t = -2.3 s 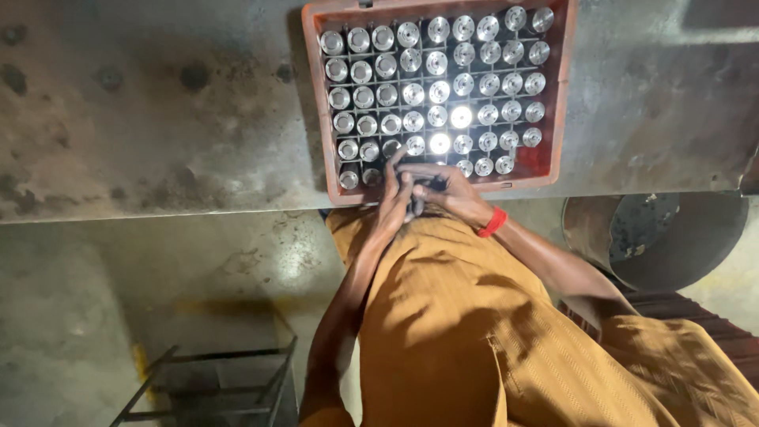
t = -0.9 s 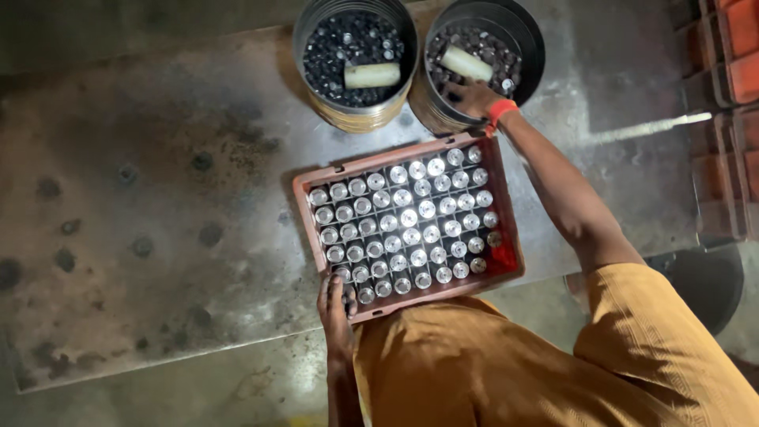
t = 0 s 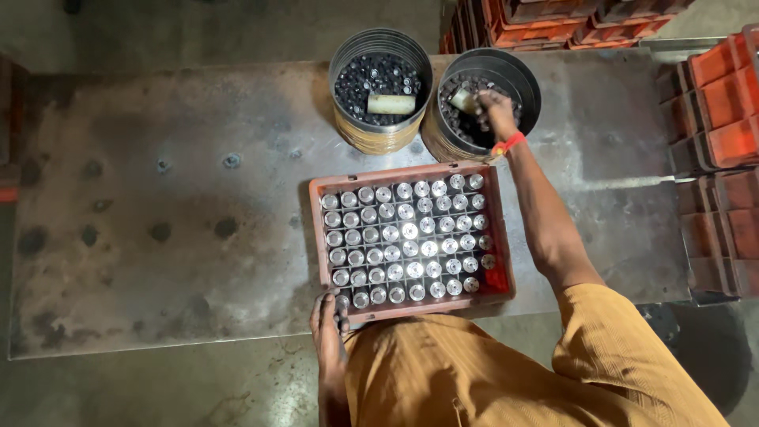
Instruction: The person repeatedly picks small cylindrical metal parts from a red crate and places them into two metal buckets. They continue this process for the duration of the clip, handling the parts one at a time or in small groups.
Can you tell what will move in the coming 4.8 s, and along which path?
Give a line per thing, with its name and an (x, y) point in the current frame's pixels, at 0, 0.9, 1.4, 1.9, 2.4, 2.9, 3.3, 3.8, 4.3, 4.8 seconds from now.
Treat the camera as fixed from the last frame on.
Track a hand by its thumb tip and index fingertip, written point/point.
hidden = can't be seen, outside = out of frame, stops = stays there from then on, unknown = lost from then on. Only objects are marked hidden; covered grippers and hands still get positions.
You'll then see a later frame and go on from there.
handful of small dark metal parts: (342, 314) (338, 314) (336, 309) (340, 304) (397, 276) (389, 300) (367, 305) (371, 306) (368, 303) (385, 295)
left hand: (330, 295)/(337, 290) (326, 292)/(336, 286) (327, 286)/(337, 280) (330, 281)/(337, 272) (370, 274)/(385, 271) (386, 281)/(401, 274) (352, 285)/(363, 283) (365, 287)/(374, 277) (356, 288)/(369, 285) (378, 282)/(376, 268)
right hand: (478, 82)/(469, 88) (444, 105)/(443, 94) (448, 106)/(447, 96) (461, 50)/(465, 41) (399, 251)/(392, 252) (379, 308)/(375, 302) (417, 270)/(416, 265) (397, 273)/(398, 264) (397, 262)/(400, 260) (388, 291)/(382, 280)

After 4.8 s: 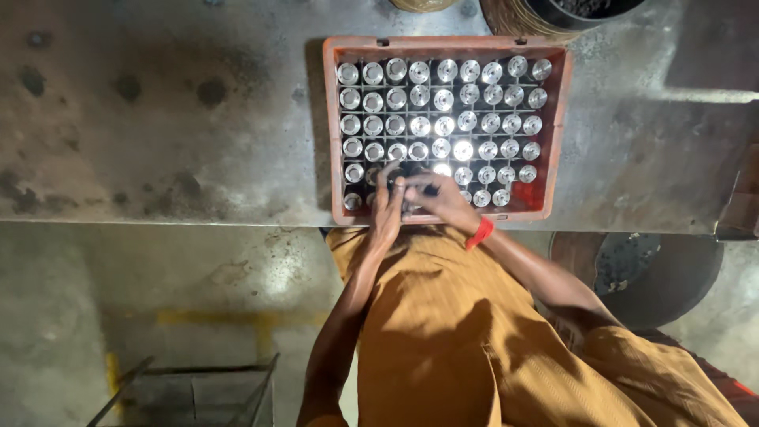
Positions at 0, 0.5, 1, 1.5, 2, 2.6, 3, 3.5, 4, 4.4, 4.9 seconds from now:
handful of small dark metal parts: (402, 196) (387, 198) (398, 192) (384, 194) (397, 180) (381, 203) (385, 201) (393, 211) (397, 212) (408, 212) (414, 208)
left hand: (397, 180)/(395, 164) (377, 182)/(392, 181) (384, 176)/(400, 166) (370, 170)/(382, 175) (396, 172)/(401, 172) (372, 180)/(380, 180) (375, 179)/(386, 167) (386, 192)/(397, 190) (399, 194)/(409, 186) (407, 196)/(414, 192) (425, 204)/(425, 183)
right hand: (407, 192)/(401, 178) (422, 135)/(424, 129) (408, 171)/(405, 161) (421, 93)/(426, 87) (404, 186)/(394, 174) (412, 67)/(418, 57) (432, 87)/(437, 84) (452, 188)/(455, 178) (439, 179)/(440, 171) (465, 194)/(469, 183) (452, 192)/(451, 183)

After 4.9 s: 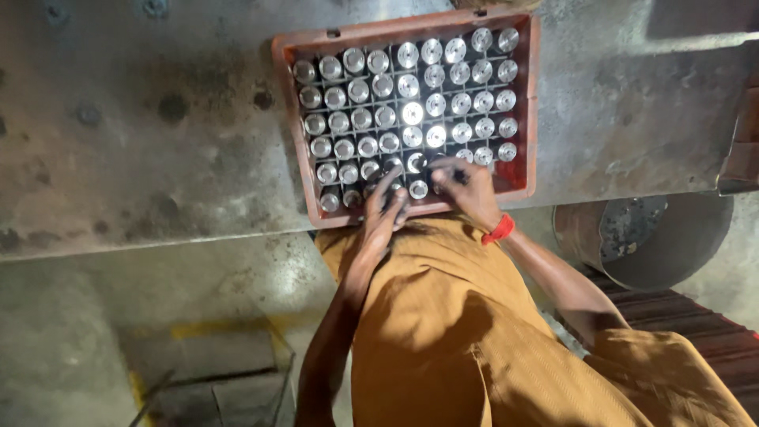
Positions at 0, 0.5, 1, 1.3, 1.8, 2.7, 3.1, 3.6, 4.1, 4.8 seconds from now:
handful of small dark metal parts: (394, 199) (393, 204) (420, 198) (403, 195) (430, 202) (431, 197) hidden hidden hidden hidden
left hand: (404, 194)/(403, 172) (388, 189)/(390, 183) (429, 189)/(431, 174) (394, 180)/(406, 176) (438, 196)/(439, 173) (422, 177)/(436, 168) (409, 177)/(418, 173) (322, 158)/(286, 152) (309, 112)/(303, 130) (328, 111)/(312, 126)
right hand: (430, 178)/(429, 169) (447, 190)/(447, 186) (435, 197)/(430, 188) (468, 188)/(470, 180) (452, 197)/(445, 183) (443, 200)/(442, 184) (492, 191)/(489, 181) (496, 189)/(486, 182) (486, 184)/(475, 177) outside

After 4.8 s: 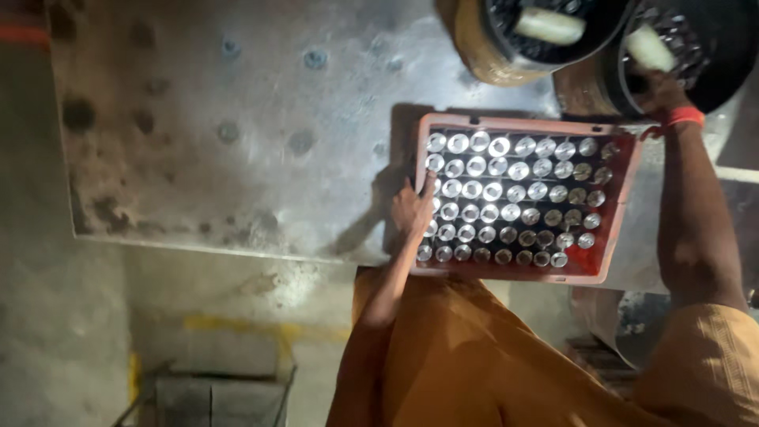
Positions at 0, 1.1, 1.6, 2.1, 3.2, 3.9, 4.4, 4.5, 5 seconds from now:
handful of small dark metal parts: hidden hidden hidden (644, 155) (468, 250) (474, 249) (503, 249) (504, 251) (493, 248)
left hand: (434, 175)/(407, 179) (424, 167)/(398, 167) (417, 180)/(393, 174) (420, 193)/(413, 187) (465, 230)/(476, 229) (464, 231)/(476, 237) (498, 232)/(506, 224) (503, 232)/(507, 226) (491, 229)/(496, 233)

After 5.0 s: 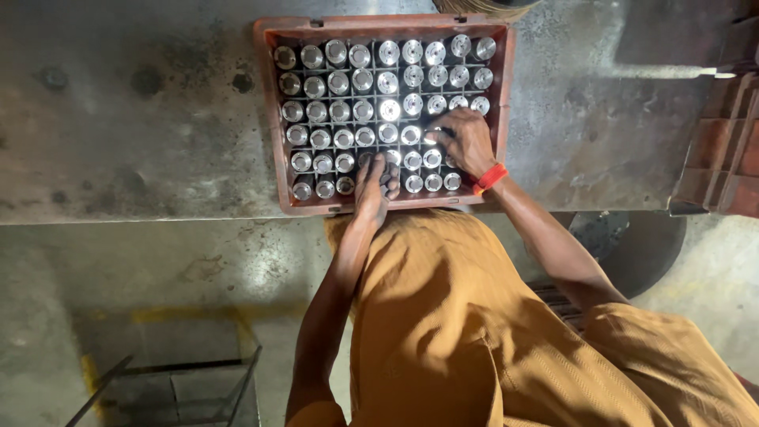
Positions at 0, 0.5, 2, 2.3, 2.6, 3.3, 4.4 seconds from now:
handful of small dark metal parts: (387, 178) (420, 184) (410, 179) (418, 185) (403, 182) (412, 185) (370, 180)
left hand: (380, 156)/(388, 161) (427, 175)/(430, 162) (406, 159)/(420, 156) (417, 163)/(424, 158) (396, 160)/(404, 160) (413, 165)/(423, 161) (375, 167)/(377, 152)
right hand: (430, 136)/(435, 130) (433, 175)/(428, 165) (452, 137)/(456, 130) (439, 171)/(441, 161) (479, 140)/(483, 133) (471, 171)/(475, 161) (413, 133)/(417, 123)

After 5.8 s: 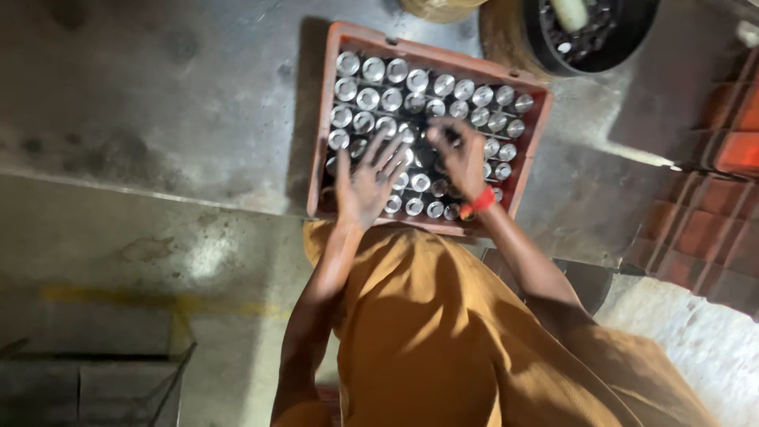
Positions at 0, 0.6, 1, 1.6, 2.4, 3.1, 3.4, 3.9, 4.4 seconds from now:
handful of small dark metal parts: hidden hidden hidden hidden (614, 43) (422, 190) (389, 193) (387, 189) (396, 187)
left hand: (337, 147)/(387, 128) (340, 146)/(379, 131) (319, 150)/(358, 135) (310, 143)/(350, 127) (357, 186)/(369, 175) (410, 165)/(424, 172) (380, 170)/(395, 176) (383, 163)/(394, 164) (401, 166)/(408, 152)
right hand: (428, 128)/(430, 119) (442, 95)/(448, 87) (476, 63)/(481, 60) (525, 22)/(536, 8) (616, 9)/(604, 17) (432, 168)/(432, 161) (449, 139)/(452, 132) (465, 124)/(471, 118) (446, 135)/(443, 126)

